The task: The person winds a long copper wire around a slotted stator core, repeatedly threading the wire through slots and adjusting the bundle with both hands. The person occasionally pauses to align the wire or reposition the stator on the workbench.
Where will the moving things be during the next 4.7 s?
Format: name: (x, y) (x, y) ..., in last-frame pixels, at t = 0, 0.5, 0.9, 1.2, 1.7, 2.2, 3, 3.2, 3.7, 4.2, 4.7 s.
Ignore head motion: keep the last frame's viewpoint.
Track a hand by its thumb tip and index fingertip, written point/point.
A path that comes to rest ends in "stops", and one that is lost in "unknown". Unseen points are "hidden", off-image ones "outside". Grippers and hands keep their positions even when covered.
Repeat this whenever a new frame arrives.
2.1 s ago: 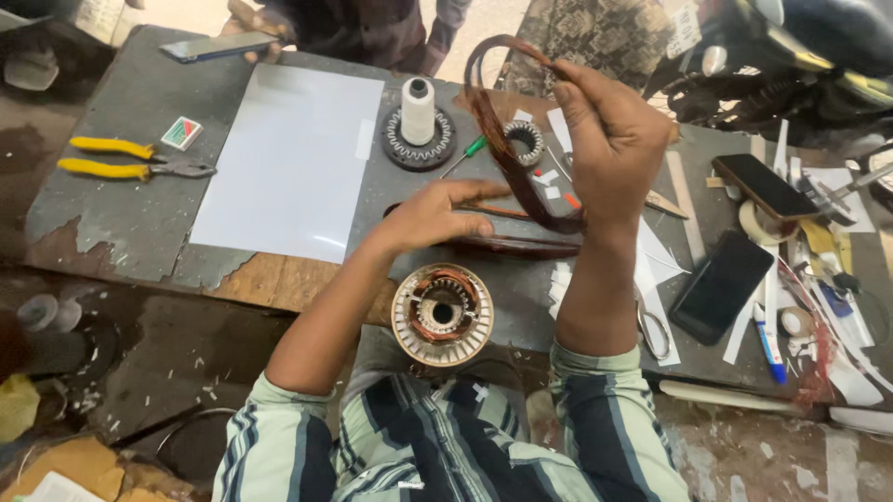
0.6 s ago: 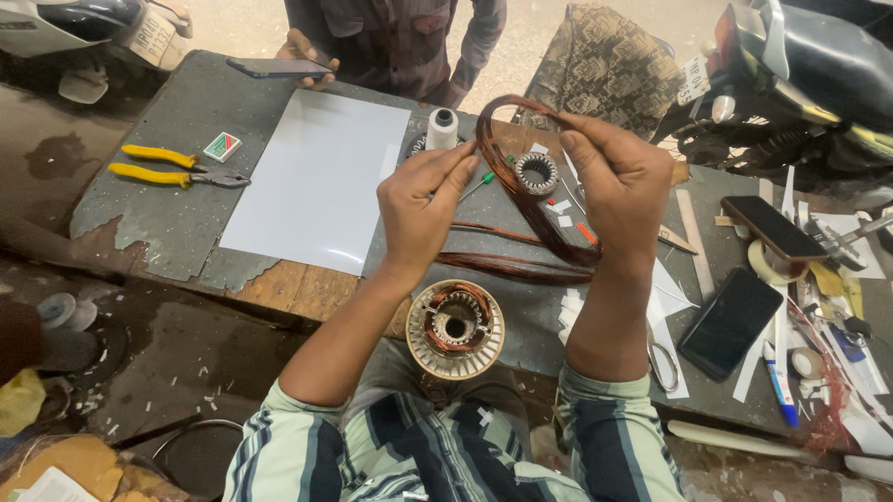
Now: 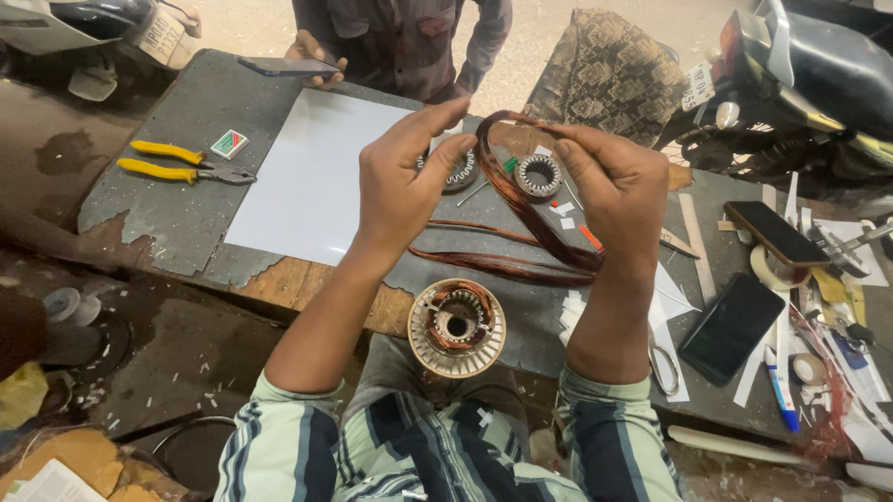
long copper wire coil: (516, 199) (513, 196) (508, 204) (504, 208) (500, 211) (498, 215) (507, 216) (509, 217) (511, 246) (471, 205) (430, 190)
left hand: (473, 138)/(462, 98) (467, 173)/(467, 159) (463, 152)/(455, 111) (470, 141)/(471, 109) (483, 143)/(483, 115) (477, 131)/(481, 110) (216, 66)/(220, 53) (125, 102)/(121, 76) (477, 235)/(484, 124) (432, 195)/(439, 199) (266, 203)/(263, 226)
right hand: (562, 143)/(562, 123) (564, 141)/(562, 119) (553, 148)/(550, 130) (550, 150)/(545, 132) (543, 154)/(538, 137) (538, 158)/(531, 142) (541, 157)/(535, 140) (542, 160)/(536, 144) (506, 193)/(499, 179) (491, 163)/(480, 141) (575, 117)/(551, 107)

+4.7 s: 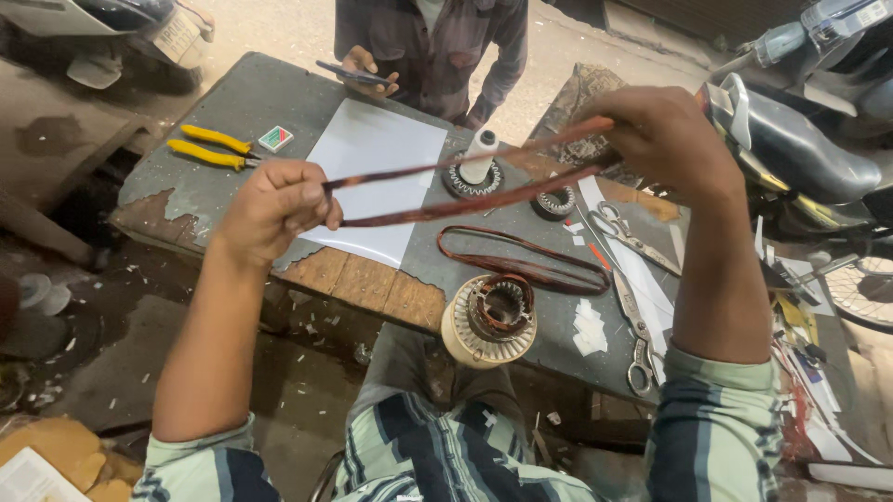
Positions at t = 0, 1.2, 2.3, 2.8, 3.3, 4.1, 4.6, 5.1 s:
long copper wire coil: (472, 185) (441, 166) (561, 155) (576, 154) (590, 154) (635, 166) (624, 141) (626, 147)
stator with copper windings: (500, 307) (492, 281) (318, 180) (317, 190) stops
stator core with white slot liners: (554, 201) (554, 201) (554, 201) (554, 201) (554, 201) (554, 201) (554, 201) (518, 216)
left hand: (318, 184)/(310, 206) (512, 340)/(542, 285) (337, 211)/(338, 162) (375, 205)/(360, 166) (604, 268)/(586, 263) (652, 313)/(665, 283) (522, 199)/(541, 193) (542, 204)/(548, 183)
right hand: (608, 130)/(586, 119) (568, 113)/(571, 126) (710, 194)/(700, 220) unknown

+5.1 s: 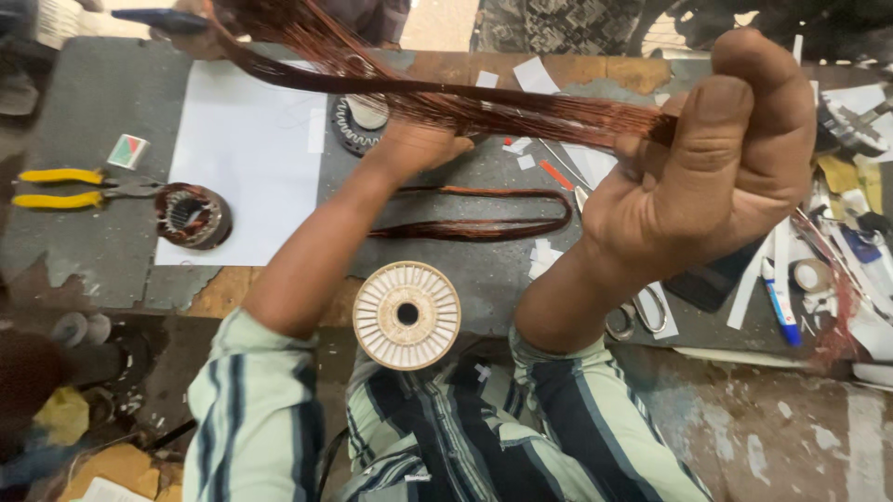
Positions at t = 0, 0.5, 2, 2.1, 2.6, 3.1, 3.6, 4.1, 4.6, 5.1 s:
long copper wire coil: (453, 100) (548, 93) (508, 126) (477, 126) (326, 180) (363, 212) (330, 242) (243, 296) (257, 334) (269, 428)
stator core with white slot liners: (413, 173) (326, 255) (392, 309) (391, 315) stops
left hand: (469, 137)/(472, 105) (295, 269)/(316, 254) (383, 347)/(388, 322) (373, 353)/(380, 319) (250, 264)/(192, 224) (233, 282)/(239, 267) (165, 324)/(195, 323) (295, 351)/(241, 273) (269, 399)/(296, 271) (289, 451)/(352, 317)
right hand: (734, 89)/(724, 69) (687, 85)/(646, 92) (614, 109)/(597, 132) (608, 104)/(584, 116) (515, 103)/(501, 92) (551, 58)/(536, 61) (451, 94)/(444, 78) (300, 282)/(278, 268) (258, 424)/(224, 426) (273, 479)/(231, 501)

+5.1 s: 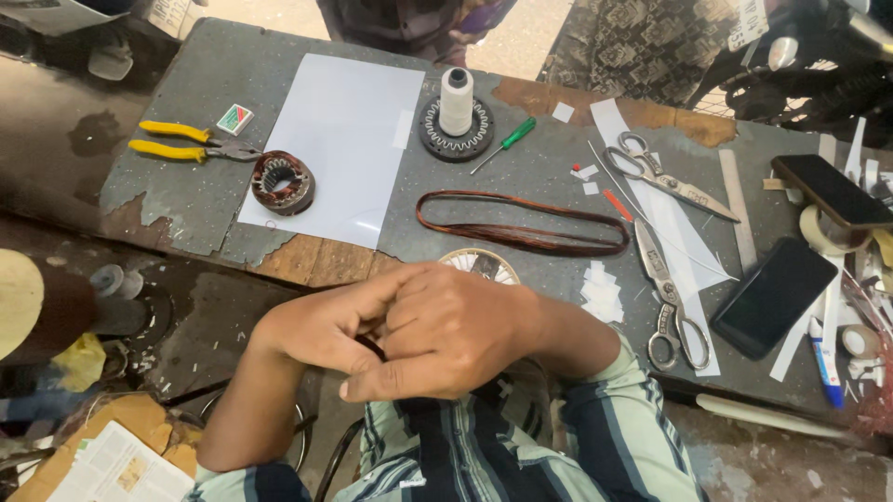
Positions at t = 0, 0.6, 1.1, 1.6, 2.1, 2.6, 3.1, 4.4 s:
long copper wire coil: (368, 346) (310, 273) (275, 261) (297, 254) (325, 265) (351, 264) (393, 263) (545, 282)
stator core with white slot liners: (484, 265) (484, 265) (484, 265) (484, 265) (492, 282) (482, 284) stops
left hand: (374, 376)/(437, 275) (388, 340)/(424, 269) (406, 275)/(391, 209) (418, 286)/(416, 227) (424, 288)/(426, 238) (442, 302)/(454, 251) (431, 302)/(452, 242) (427, 290)/(451, 277)
right hand: (378, 381)/(347, 387) (390, 366)/(372, 350) (461, 305)/(437, 245) (458, 278)/(456, 254) (519, 294)/(519, 285) (490, 297)/(480, 275) (527, 303)/(521, 294) (687, 314)/(672, 321)

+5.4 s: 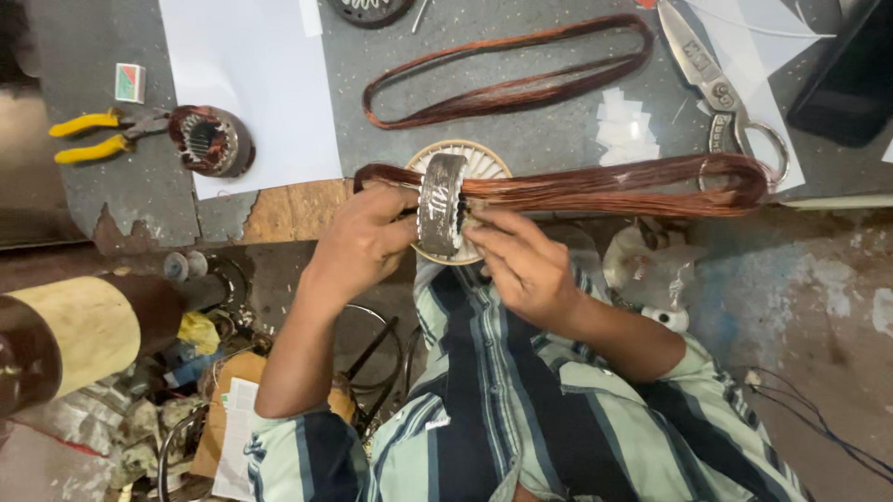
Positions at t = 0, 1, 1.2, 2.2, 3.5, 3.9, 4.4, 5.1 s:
long copper wire coil: (561, 190) (577, 211) (575, 218) (579, 198) (564, 186) (559, 187) (544, 205) (532, 201)
stator core with white slot liners: (442, 204) (441, 205) (434, 212) (433, 214) (442, 212) (438, 214) (442, 223) (460, 216)
left hand: (405, 231)/(429, 216) (403, 237)/(419, 227) (400, 234)/(417, 228) (391, 250)/(396, 239) (421, 237)/(416, 221) (404, 246)/(410, 231) (418, 254)/(423, 240) (435, 250)/(437, 233)
right hand: (491, 251)/(480, 233) (458, 263)/(457, 227) (467, 252)/(458, 223) (483, 232)/(479, 211) (480, 228)/(482, 217) (486, 242)/(484, 231) (588, 233)/(603, 197) (560, 266)/(555, 255)

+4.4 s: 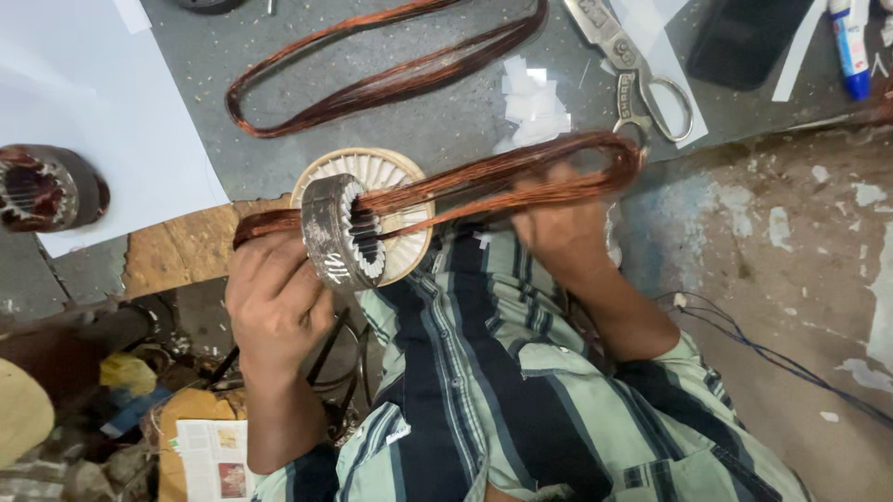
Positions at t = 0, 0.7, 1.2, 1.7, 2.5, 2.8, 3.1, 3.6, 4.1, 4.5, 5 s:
long copper wire coil: (453, 192) (436, 194) (425, 199) (423, 196) (423, 192) (378, 220) (390, 201) (398, 190) (399, 188) (504, 164) (533, 156)
stator core with white slot liners: (342, 233) (361, 221) (358, 221) (357, 221) (357, 222) (329, 233) (356, 211) (355, 200) (329, 202) (322, 211) (320, 218)
small white insulation paper piece: hidden (462, 259) (448, 258) (393, 237) hidden hidden hidden hidden hidden hidden hidden
left hand: (323, 270)/(324, 255) (341, 263)/(338, 245) (334, 261)/(334, 243) (337, 264)/(334, 241) (335, 265)/(333, 243) (268, 277)/(249, 254) (292, 213)/(298, 155) (285, 204)/(283, 181) (304, 207)/(290, 190) (295, 200)/(286, 187) (286, 214)/(283, 212)
right hand: (508, 210)/(517, 171) (483, 253)/(475, 243) (447, 267)/(445, 241) (414, 241)/(409, 227) (406, 253)/(393, 233) (406, 229)/(403, 188) (397, 213)/(376, 172) (394, 199)/(387, 175) (407, 182)/(398, 155) (366, 217)/(349, 181) (377, 205)/(358, 187)

